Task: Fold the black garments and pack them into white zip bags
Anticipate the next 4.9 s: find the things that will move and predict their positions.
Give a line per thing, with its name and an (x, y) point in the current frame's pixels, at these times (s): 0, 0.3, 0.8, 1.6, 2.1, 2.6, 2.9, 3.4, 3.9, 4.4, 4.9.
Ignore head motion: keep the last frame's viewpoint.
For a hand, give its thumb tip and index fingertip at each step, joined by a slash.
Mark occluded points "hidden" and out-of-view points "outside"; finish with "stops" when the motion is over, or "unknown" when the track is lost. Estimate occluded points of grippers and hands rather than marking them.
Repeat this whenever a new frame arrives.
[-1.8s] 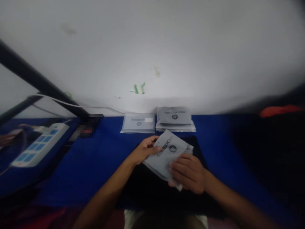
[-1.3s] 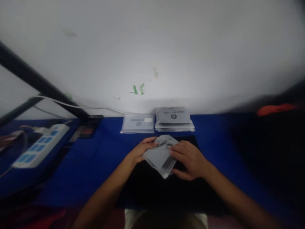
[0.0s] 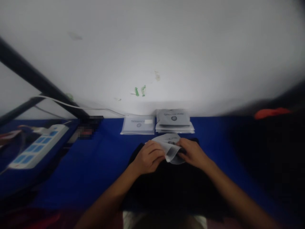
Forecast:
white zip bag with logo: (169, 146) (168, 145) (170, 143) (165, 138) (170, 150) (171, 118) (172, 117) (171, 118) (171, 119) (174, 117) (174, 117)
black garment: (169, 178) (169, 178) (169, 178) (169, 178) (169, 178) (169, 178) (169, 178) (169, 178) (169, 178) (169, 178) (172, 187)
left hand: (163, 157)/(166, 156) (164, 157)/(170, 157) (163, 159)/(170, 159) (143, 138)/(145, 139) (170, 181)/(173, 183) (174, 165)/(175, 163) (176, 167)/(176, 163) (176, 168)/(176, 163) (176, 167)/(176, 163) (153, 200)/(150, 196) (137, 202)/(138, 206)
right hand: (179, 151)/(177, 149) (177, 160)/(173, 148) (173, 158)/(170, 158) (186, 137)/(185, 135) (181, 147)/(176, 142) (176, 125)/(173, 114) (168, 126)/(164, 117) (164, 130)/(162, 118) (164, 131)/(163, 118) (186, 185)/(193, 185) (215, 213)/(210, 212)

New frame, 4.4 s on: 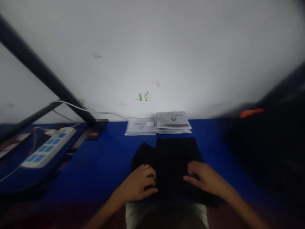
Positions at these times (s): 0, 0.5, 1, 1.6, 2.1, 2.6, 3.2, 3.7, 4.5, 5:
black garment: (171, 170) (172, 171) (170, 159) (172, 155) (174, 156) (169, 160) (168, 163) (189, 157) (182, 159) (170, 159)
left hand: (157, 190)/(153, 187) (142, 192)/(143, 195) (146, 153)/(145, 154) (158, 144)/(159, 138) (155, 146)/(158, 145) (142, 160)/(145, 156) (151, 155)/(150, 151) (166, 163)/(167, 157) (171, 151)/(170, 142) (165, 142)/(163, 135)
right hand: (185, 176)/(192, 176) (212, 200)/(207, 199) (198, 154)/(197, 153) (192, 141)/(191, 135) (197, 145)/(197, 145) (197, 167)/(200, 171) (169, 155)/(166, 151) (199, 152)/(197, 149) (196, 160)/(201, 145) (169, 162)/(160, 148)

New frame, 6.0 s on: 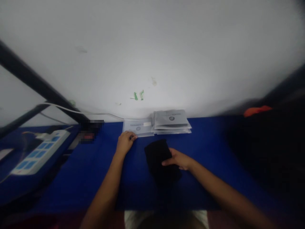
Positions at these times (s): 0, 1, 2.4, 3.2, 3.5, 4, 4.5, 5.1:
black garment: (161, 162) (161, 162) (164, 159) (163, 163) (165, 169) (172, 177) (166, 166) (165, 165)
white zip bag with logo: (138, 128) (137, 128) (141, 161) (139, 157) (145, 161) (150, 167) (143, 168) (142, 165)
left hand: (136, 136)/(136, 137) (134, 137)/(139, 138) (151, 155)/(149, 161) (151, 152)/(145, 163) (157, 159)/(151, 168) (160, 169)/(157, 175) (160, 191)/(156, 184) (160, 185)/(158, 182)
right hand: (163, 167)/(157, 153) (163, 167)/(158, 155) (167, 161)/(162, 149) (165, 164)/(159, 152) (165, 168)/(159, 157) (167, 171)/(163, 168) (163, 150)/(164, 152) (166, 171)/(157, 158)

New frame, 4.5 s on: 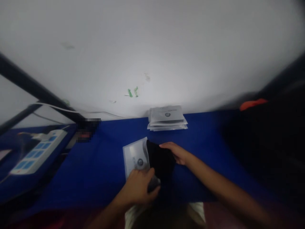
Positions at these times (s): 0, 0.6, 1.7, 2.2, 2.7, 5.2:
black garment: (162, 162) (161, 161) (157, 152) (155, 154) (156, 153) hidden
white zip bag with logo: (139, 164) (138, 162) (143, 162) (145, 166) (145, 165) (165, 150)
left hand: (156, 185)/(152, 179) (157, 179)/(154, 177) (165, 172)/(161, 174) (167, 176)/(164, 178) (170, 177)/(167, 174) (160, 143)/(162, 145)
right hand: (159, 147)/(160, 149) (161, 167)/(153, 154) (158, 156)/(155, 146) (158, 161)/(152, 150) (155, 162)/(153, 147) (164, 154)/(161, 147)

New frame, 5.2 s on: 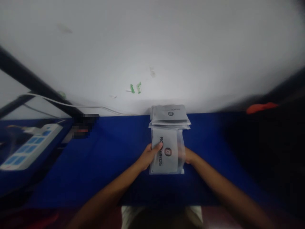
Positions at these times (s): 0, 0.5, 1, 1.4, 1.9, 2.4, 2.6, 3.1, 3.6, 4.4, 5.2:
white zip bag with logo: (167, 151) (167, 148) (158, 150) (150, 161) (152, 151) (158, 146) (160, 145) (155, 145) (149, 144) (149, 143) (154, 143)
left hand: (162, 143)/(163, 145) (165, 150)/(165, 145) (155, 146)/(155, 143) (149, 147)/(153, 140) (146, 139)/(147, 134) (162, 163)/(163, 165) (159, 161)/(161, 162) (156, 160)/(161, 159) (143, 157)/(147, 157) (133, 150)/(134, 150) (145, 154)/(147, 154)
right hand: (166, 155)/(162, 148) (164, 150)/(160, 145) (165, 159)/(164, 154) (157, 181)/(155, 178) (164, 162)/(162, 160) (168, 158)/(163, 153) (165, 164)/(162, 159) (164, 159)/(164, 160) (170, 146)/(167, 146) (173, 141)/(171, 141) (170, 136)/(173, 135)

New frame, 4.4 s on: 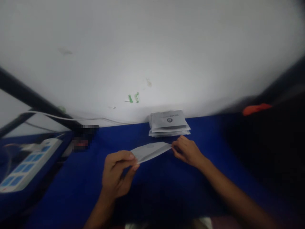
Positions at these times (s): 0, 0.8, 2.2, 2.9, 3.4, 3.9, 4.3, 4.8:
white zip bag with logo: (150, 152) (155, 152) (165, 116) (169, 116) stops
left hand: (134, 162)/(135, 161) (146, 165)/(148, 166) (126, 141)/(128, 142) (156, 150)/(156, 152) (159, 154)/(158, 156) (162, 158)/(161, 160) stops
right hand: (174, 148)/(173, 148) (171, 143)/(173, 142) (182, 122)/(173, 115) (171, 144)/(175, 150) (167, 155)/(174, 160) (167, 156)/(173, 160) (167, 156)/(173, 160) (184, 127)/(183, 130)

